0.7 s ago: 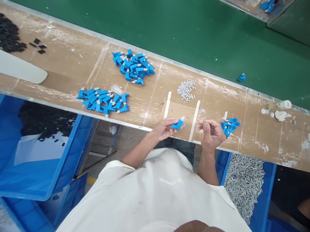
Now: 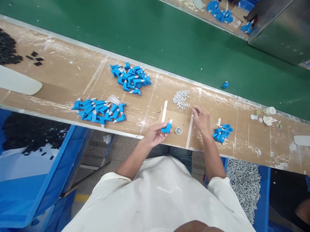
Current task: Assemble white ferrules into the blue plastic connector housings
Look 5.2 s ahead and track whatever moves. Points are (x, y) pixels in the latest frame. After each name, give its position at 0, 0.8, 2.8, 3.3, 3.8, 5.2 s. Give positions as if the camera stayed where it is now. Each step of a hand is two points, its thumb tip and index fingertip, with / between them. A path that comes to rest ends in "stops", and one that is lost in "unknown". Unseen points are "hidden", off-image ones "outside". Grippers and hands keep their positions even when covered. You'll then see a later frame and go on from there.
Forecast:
blue connector housing: (167, 128) (164, 129) (163, 123) (164, 124) (165, 124) (179, 129)
blue connector housing: (225, 85) (224, 91) hidden hidden hidden (213, 107)
left hand: (167, 125)/(168, 124) (165, 125)/(165, 123) (159, 122)/(163, 122) (162, 121)/(165, 122) (166, 121)/(164, 124) (182, 124)/(178, 126)
right hand: (192, 111)/(190, 110) (216, 93)/(217, 92) unknown

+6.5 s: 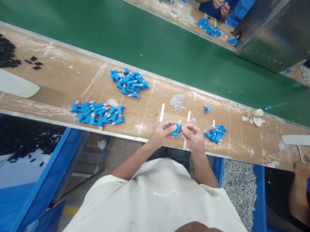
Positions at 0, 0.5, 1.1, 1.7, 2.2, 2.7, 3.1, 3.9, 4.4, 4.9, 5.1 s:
blue connector housing: (177, 130) (177, 128) (178, 132) (178, 131) (178, 132) (112, 62) hidden hidden hidden hidden hidden
blue connector housing: (207, 109) (207, 109) (207, 109) (207, 109) (207, 109) (207, 109) (207, 109) (189, 122) (165, 120) (165, 122) (164, 123)
left hand: (179, 126)/(177, 126) (178, 126)/(177, 125) (180, 128)/(179, 130) (181, 128)/(179, 131) (181, 129)/(179, 132) (119, 65)/(119, 67) (125, 65)/(127, 66) (194, 126)/(194, 119) (168, 118)/(168, 116) (166, 121)/(167, 118) (165, 120)/(166, 118)
right hand: (182, 128)/(183, 129) (180, 127)/(181, 128) (183, 131)/(182, 125) (183, 131)/(180, 128) (182, 131)/(180, 128) (191, 134)/(186, 129) (203, 127)/(202, 125) (188, 125)/(189, 117) (193, 118)/(192, 117) (186, 109)/(185, 110) (186, 109)/(185, 110)

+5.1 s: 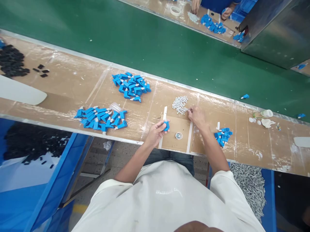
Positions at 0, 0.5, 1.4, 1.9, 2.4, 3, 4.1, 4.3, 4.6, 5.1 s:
blue connector housing: (166, 126) (165, 127) (170, 129) (178, 137) (178, 137) (176, 137) (165, 134) stops
blue connector housing: (245, 97) (245, 97) (245, 97) (245, 97) (245, 97) (245, 97) (215, 88) (215, 88) (213, 89) (215, 104)
thin applicator stick: hidden (182, 132) (184, 132) (189, 134) (186, 134) (185, 135) hidden hidden hidden hidden
left hand: (168, 124)/(168, 122) (166, 125)/(167, 123) (172, 126)/(173, 125) (180, 133)/(179, 136) (181, 133)/(178, 136) (179, 133)/(177, 136) (165, 131)/(166, 132) (165, 131)/(166, 132) (165, 132)/(165, 131) (166, 131)/(165, 129)
right hand: (189, 111)/(188, 112) (179, 133)/(178, 132) (187, 129)/(186, 132) (196, 134)/(193, 132) (190, 136)/(186, 135) (191, 136)/(188, 135) (214, 89)/(213, 89) unknown

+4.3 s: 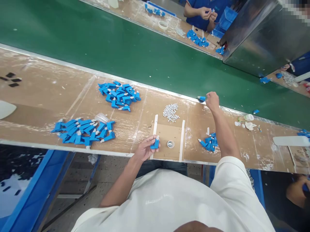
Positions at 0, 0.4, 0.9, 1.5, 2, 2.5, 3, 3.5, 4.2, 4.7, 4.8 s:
blue connector housing: (155, 144) (156, 143) (156, 142) (155, 141) (155, 141) (166, 145) (168, 146) (168, 144) (169, 144) (116, 101) hidden
blue connector housing: (202, 96) (200, 96) (204, 110) (200, 119) stops
left hand: (156, 140)/(157, 140) (156, 141)/(156, 140) (157, 139)/(156, 137) (156, 138)/(156, 138) (156, 138)/(156, 138) (167, 142)/(168, 140) (169, 142)/(168, 141) (169, 142)/(167, 140) (171, 144)/(170, 143) (122, 102)/(120, 99) (135, 116)/(135, 116)

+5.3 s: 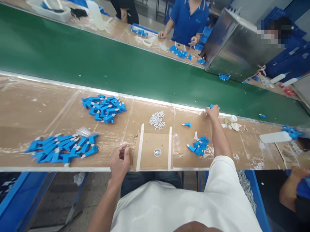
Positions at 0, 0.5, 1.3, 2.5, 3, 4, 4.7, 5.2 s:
blue connector housing: (197, 115) (192, 111) (114, 176) (112, 171) (102, 180) (99, 178) (115, 164) (110, 167)
thin applicator stick: hidden hidden (161, 147) (163, 146) (157, 154) (155, 155) (168, 133) hidden
left hand: (128, 149)/(127, 147) (130, 148)/(131, 147) (137, 152)/(142, 152) (146, 150)/(145, 152) (151, 152)/(151, 156) (152, 154)/(150, 157) (144, 150)/(144, 152) (145, 152)/(145, 153)

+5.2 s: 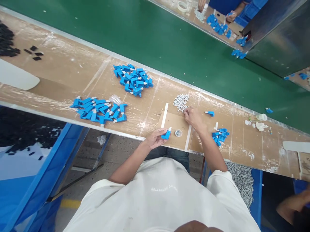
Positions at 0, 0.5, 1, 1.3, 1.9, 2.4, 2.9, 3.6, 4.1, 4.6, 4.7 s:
blue connector housing: (210, 113) (210, 113) (210, 113) (210, 113) (210, 113) (210, 113) (210, 113) (212, 114) (183, 133) (163, 126) (164, 126)
blue connector housing: (166, 135) (172, 133) (179, 138) (179, 137) (179, 135) (179, 138) (125, 83) hidden hidden hidden hidden
small white ferrule: hidden (189, 125) (185, 135) (183, 133) hidden hidden hidden hidden hidden hidden hidden
left hand: (170, 131)/(169, 132) (175, 127)/(172, 130) (181, 133)/(178, 136) (180, 132)/(178, 135) (180, 132)/(179, 133) (183, 136)/(181, 136) (134, 81)/(131, 81) (182, 142)/(184, 139) (184, 134)/(185, 129) (164, 124)/(165, 121) (165, 125)/(165, 121)
right hand: (186, 113)/(184, 114) (188, 122)/(188, 123) (186, 134)/(184, 135) (184, 134)/(183, 134) (183, 134)/(184, 131) (183, 137)/(181, 131) (189, 138)/(185, 133) (208, 115)/(205, 114) (180, 138)/(186, 125) (180, 132)/(181, 128) (180, 131)/(180, 129)

